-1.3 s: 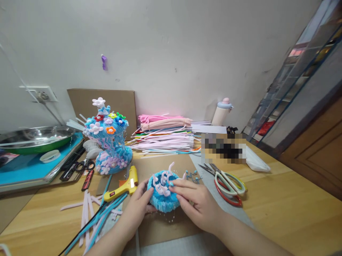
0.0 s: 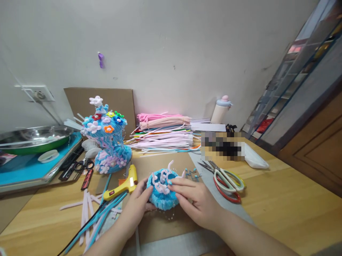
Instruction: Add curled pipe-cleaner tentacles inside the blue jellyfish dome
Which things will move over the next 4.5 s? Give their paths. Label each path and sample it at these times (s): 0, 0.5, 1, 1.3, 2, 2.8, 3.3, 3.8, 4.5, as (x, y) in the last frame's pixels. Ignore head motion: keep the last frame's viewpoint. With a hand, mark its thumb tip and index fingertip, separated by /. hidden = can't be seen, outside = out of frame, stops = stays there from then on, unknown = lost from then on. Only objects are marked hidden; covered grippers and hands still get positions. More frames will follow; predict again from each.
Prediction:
blue pipe-cleaner jellyfish dome: (163, 191) (164, 190) (165, 191) (163, 199) (165, 206) (159, 219) (162, 227) (160, 223) (158, 185)
left hand: (156, 184)/(154, 178) (154, 185)/(153, 178) (153, 182)/(151, 175) (151, 178)/(154, 174) (165, 178)/(169, 175) (162, 185)/(168, 184) (166, 193)/(171, 192) (161, 188)/(166, 186) (148, 177)/(150, 168)
right hand: (178, 195)/(165, 188) (190, 192)/(177, 188) (194, 168)/(195, 182) (182, 172)/(182, 182) (182, 171)/(173, 179) (175, 191)/(176, 190) (176, 189)/(179, 193) (180, 180)/(182, 184) (187, 169)/(190, 176)

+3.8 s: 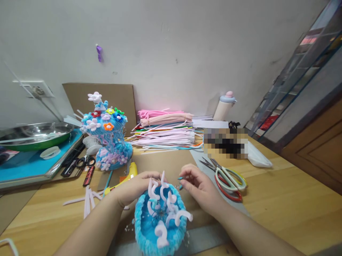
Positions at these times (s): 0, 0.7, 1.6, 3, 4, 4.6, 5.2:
blue pipe-cleaner jellyfish dome: (160, 220) (159, 183) (157, 182) (159, 193) stops
left hand: (162, 187)/(167, 185) (148, 176)/(151, 166) (150, 186)/(144, 168) (147, 184)/(151, 170) (156, 175)/(158, 172) (160, 158)/(161, 159) (126, 176)/(127, 175)
right hand: (180, 179)/(183, 183) (188, 168)/(191, 175) (176, 197)/(179, 201) (191, 179)/(192, 179) (194, 166)/(192, 165) (204, 154)/(199, 146) (198, 166)/(195, 167)

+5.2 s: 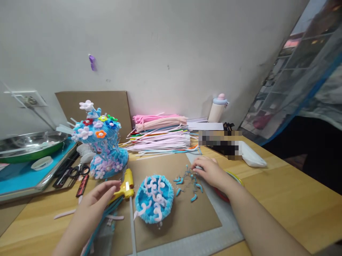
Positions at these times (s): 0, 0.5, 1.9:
small blue pipe-cleaner tentacle on a bead string: hidden (200, 160) (208, 150)
right hand: (194, 169)/(191, 171) (197, 162)/(194, 158) (201, 152)/(202, 153)

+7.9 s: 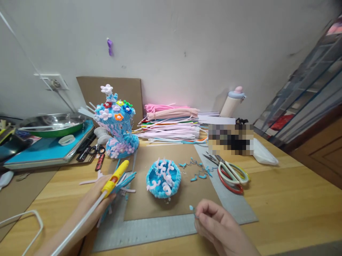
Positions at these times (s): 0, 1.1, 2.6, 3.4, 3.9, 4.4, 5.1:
blue pipe-cleaner jellyfish dome: (164, 178) (164, 178) (169, 179) stops
yellow hot glue gun: (114, 179) (134, 169) (132, 174) stops
small blue pipe-cleaner tentacle on a bead string: (191, 208) (196, 193) (219, 198) (193, 189) hidden hidden hidden
left hand: (113, 191)/(119, 179) (142, 187)/(148, 174) (148, 170)/(162, 170) (165, 196)/(170, 193) (165, 197)/(169, 191) (166, 198)/(170, 192) (166, 199)/(172, 195)
right hand: (199, 212)/(199, 221) (202, 198)/(200, 206) (213, 180)/(210, 181) (201, 192)/(198, 195) (190, 189)/(186, 193) (187, 188)/(183, 192) (184, 190)/(180, 191)

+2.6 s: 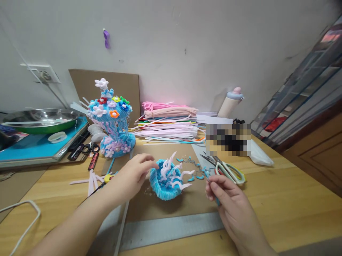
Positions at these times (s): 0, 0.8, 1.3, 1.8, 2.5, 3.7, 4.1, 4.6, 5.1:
small blue pipe-cleaner tentacle on a bead string: (217, 201) (190, 192) hidden hidden hidden hidden hidden hidden hidden
left hand: (144, 171)/(159, 171) (161, 198)/(166, 195) (161, 199)/(165, 193) (162, 200)/(167, 195) (162, 202)/(169, 197) stops
right hand: (211, 182)/(208, 183) (199, 194)/(196, 197) (188, 191)/(183, 195) (184, 189)/(180, 194) (181, 192)/(177, 193) (177, 190)/(173, 192) (175, 190)/(171, 191) (175, 191)/(171, 191) (180, 192)/(172, 192)

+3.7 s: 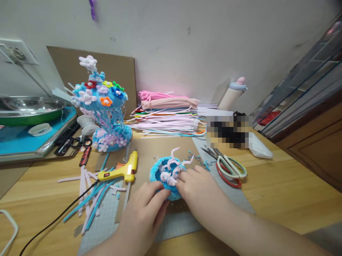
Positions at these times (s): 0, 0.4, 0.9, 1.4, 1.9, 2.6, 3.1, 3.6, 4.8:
left hand: (163, 199)/(171, 194) (163, 200)/(171, 195) (163, 200)/(172, 195) (163, 200)/(171, 195) (162, 198)/(170, 194) (159, 197)/(166, 191) (159, 197)/(166, 192) (160, 196)/(167, 192) (161, 198)/(168, 183)
right hand: (179, 186)/(175, 188) (176, 186)/(172, 186) (176, 186)/(172, 186) (183, 188)/(174, 188) (181, 186)/(178, 184) (182, 192)/(177, 194) (179, 192)/(170, 188) (177, 192)/(167, 186) (179, 192)/(167, 184)

